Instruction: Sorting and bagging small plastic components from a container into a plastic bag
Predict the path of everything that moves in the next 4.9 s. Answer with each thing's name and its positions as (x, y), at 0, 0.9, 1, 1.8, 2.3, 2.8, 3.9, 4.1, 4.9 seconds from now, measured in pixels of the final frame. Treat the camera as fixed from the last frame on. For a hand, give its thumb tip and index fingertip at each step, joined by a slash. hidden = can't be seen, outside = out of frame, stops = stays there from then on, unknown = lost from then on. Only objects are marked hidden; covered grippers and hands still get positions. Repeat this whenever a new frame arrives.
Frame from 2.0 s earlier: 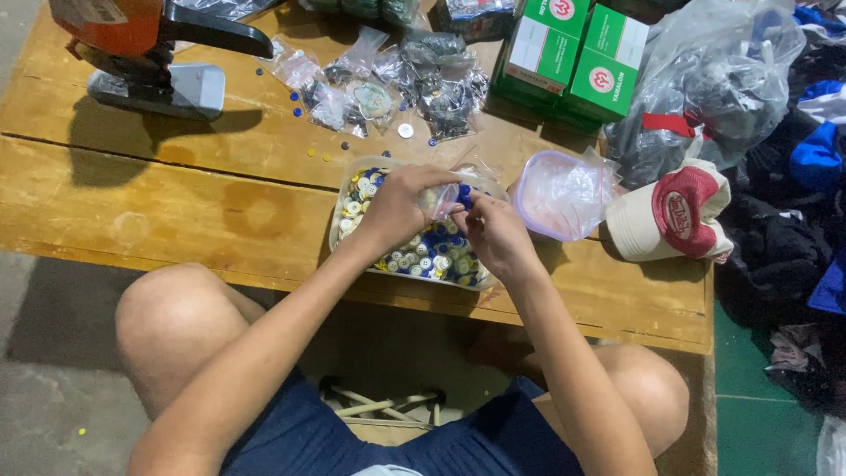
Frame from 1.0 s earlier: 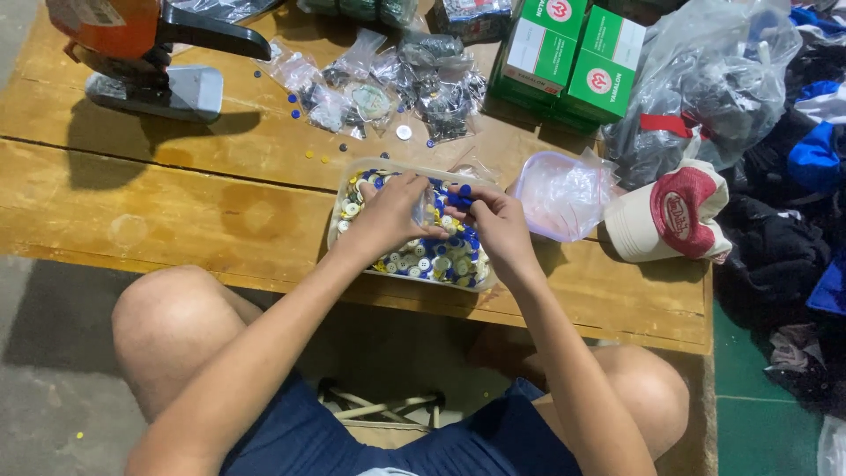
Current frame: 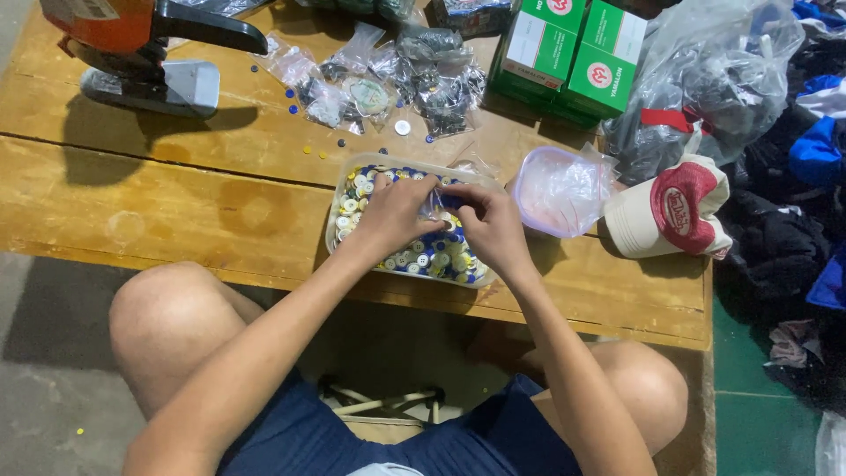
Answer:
small clear plastic bag: (432, 205) (434, 198) (434, 197) (439, 196) (428, 163) (412, 189) (424, 199) (431, 205) (424, 203)
left hand: (444, 223)/(437, 193) (451, 220)/(446, 183) (452, 219)/(447, 180) (463, 217)/(459, 192) (452, 164)/(444, 155) (418, 206)/(405, 205) (427, 211)/(427, 192) (434, 219)/(440, 197) (433, 219)/(440, 207)
right hand: (460, 207)/(439, 184) (450, 203)/(443, 171) (450, 198)/(445, 175) (465, 197)/(466, 172) (493, 188)/(486, 168) (470, 236)/(462, 214) (453, 215)/(443, 204) (453, 215)/(444, 201) (440, 218)/(443, 202)

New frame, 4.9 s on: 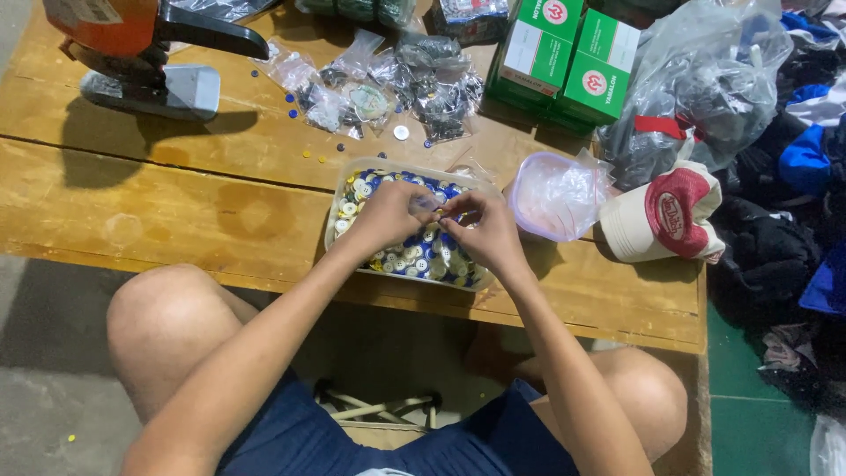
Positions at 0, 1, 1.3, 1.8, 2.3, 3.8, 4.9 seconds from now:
small clear plastic bag: (423, 206) (425, 208) (427, 209) (427, 209) (437, 204) (403, 190) (403, 192)
left hand: (431, 222)/(438, 210) (439, 225)/(438, 215) (445, 224)/(441, 211) (449, 235)/(453, 203) (458, 230)/(457, 202) (413, 204)/(405, 185) (405, 205)/(407, 186)
right hand: (439, 222)/(441, 206) (445, 205)/(439, 191) (437, 207)/(430, 198) (433, 216)/(423, 205) (449, 207)/(458, 201) (449, 210)/(442, 196) (455, 213)/(446, 198)

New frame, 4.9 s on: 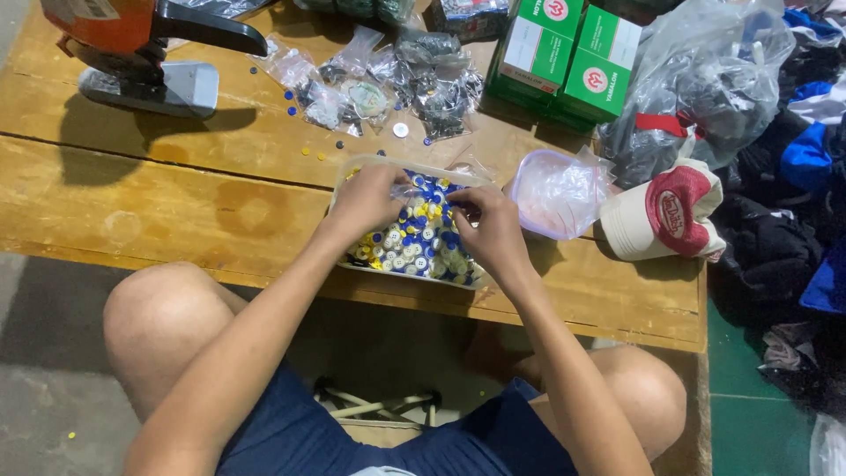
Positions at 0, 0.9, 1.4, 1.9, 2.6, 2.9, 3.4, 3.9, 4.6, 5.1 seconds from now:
small clear plastic bag: (403, 190) (419, 192) (430, 199) (432, 196) (435, 200) (435, 203) (436, 204) (451, 192) (455, 188) (464, 183)
left hand: (405, 204)/(407, 185) (433, 201)/(437, 189) (444, 214)/(433, 196) (438, 213)/(437, 193) (441, 208)/(430, 201) (443, 211)/(432, 201) (452, 217)/(442, 204) (460, 228)/(457, 199) (449, 214)/(451, 183) (456, 205)/(454, 186)
right hand: (455, 212)/(446, 197) (440, 207)/(440, 190) (455, 191)/(458, 166) (450, 197)/(452, 177) (451, 197)/(449, 182) (453, 202)/(440, 188) (452, 203)/(439, 179) (471, 186)/(471, 189) (485, 175)/(481, 178) (493, 169)/(487, 174)

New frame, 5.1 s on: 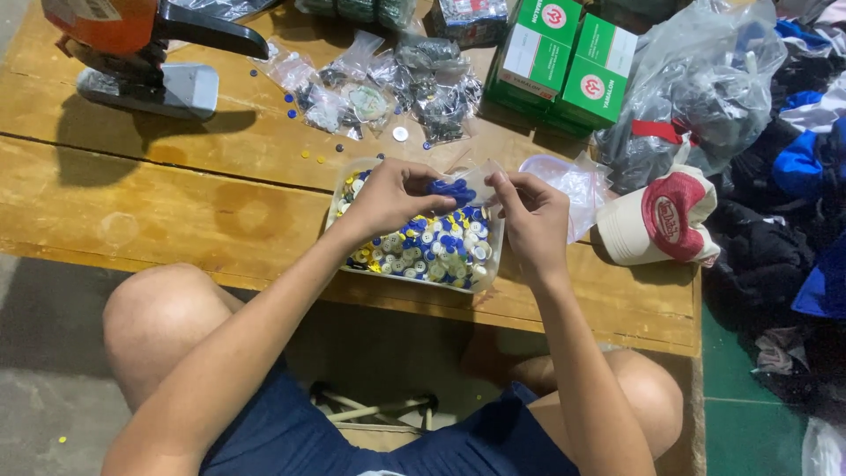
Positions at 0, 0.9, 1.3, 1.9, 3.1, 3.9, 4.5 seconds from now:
small clear plastic bag: (465, 186) (446, 199) (438, 211) (442, 207) (423, 192) (422, 180) (418, 183)
left hand: (457, 208)/(455, 189) (461, 217)/(465, 172) (458, 224)/(469, 185) (459, 226)/(457, 207) (430, 204)/(417, 210) (440, 184)/(427, 197) (436, 188)/(410, 196)
right hand: (494, 173)/(488, 178) (462, 192)/(460, 186) (449, 212)/(443, 203) (458, 209)/(447, 211) (461, 221)/(444, 206) (448, 220)/(435, 203) (449, 222)/(437, 209)

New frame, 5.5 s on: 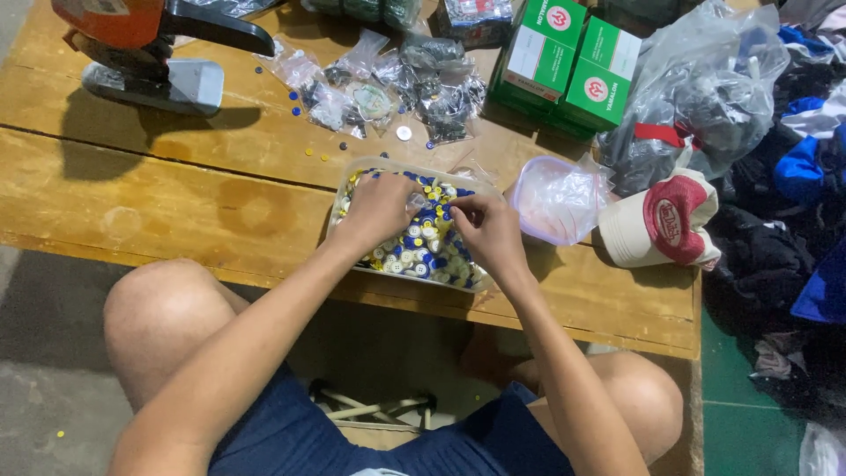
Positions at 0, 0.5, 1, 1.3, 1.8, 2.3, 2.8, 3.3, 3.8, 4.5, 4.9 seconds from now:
small clear plastic bag: (415, 201) (422, 196) (423, 192) (423, 192) (418, 184) (427, 197) (425, 205) (444, 193) (427, 175) (429, 206) (422, 209)
bunch of blue plastic buttons: (447, 208) (445, 202) (442, 200) (445, 202) (446, 196) (448, 190) (428, 208) hidden hidden hidden hidden
left hand: (415, 208)/(422, 194) (432, 206)/(436, 199) (439, 209)/(443, 198) (437, 207)/(440, 187) (443, 200)/(437, 193) (458, 212)/(444, 208) (440, 232)/(444, 217) (454, 228)/(453, 180) (433, 195)/(426, 170) (429, 221)/(428, 197) (419, 220)/(428, 197)
right hand: (452, 211)/(447, 203) (453, 207)/(447, 196) (442, 206)/(440, 191) (448, 205)/(445, 192) (438, 205)/(441, 193) (448, 198)/(448, 180) (435, 207)/(427, 198) (456, 194)/(458, 194) (455, 211)/(451, 198) (458, 218)/(455, 210) (439, 229)/(432, 216)

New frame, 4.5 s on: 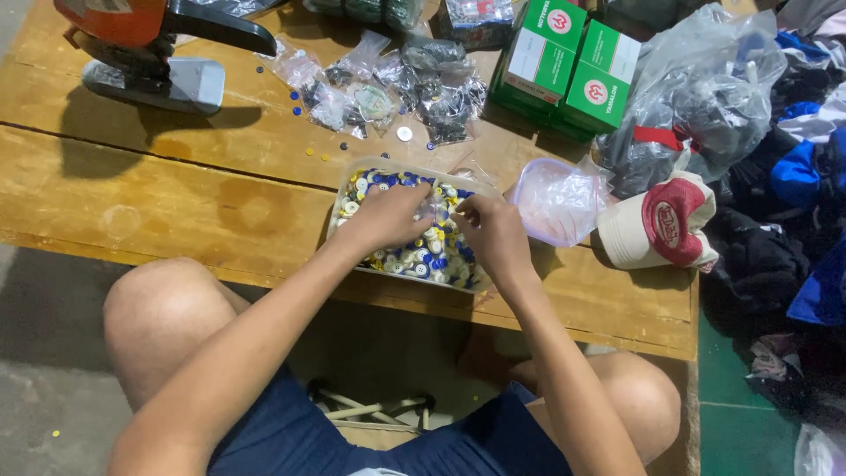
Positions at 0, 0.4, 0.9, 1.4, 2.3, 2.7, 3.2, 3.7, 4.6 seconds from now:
small clear plastic bag: (430, 206) (423, 209) (416, 203) (413, 197) (419, 191) (421, 188) (426, 205) (434, 203) (423, 212)
left hand: (430, 221)/(429, 197) (420, 220)/(429, 198) (416, 216)/(423, 195) (419, 205)/(421, 197) (440, 203)/(434, 196) (450, 207)/(439, 187) (439, 217)/(429, 202) (443, 223)/(439, 188) (416, 222)/(425, 199)
right hand: (459, 219)/(456, 210) (440, 230)/(433, 217) (439, 229)/(436, 219) (440, 219)/(441, 212) (439, 203)/(442, 199) (451, 196)/(452, 195) (442, 203)/(445, 198) (448, 195)/(439, 189) (436, 230)/(432, 216)

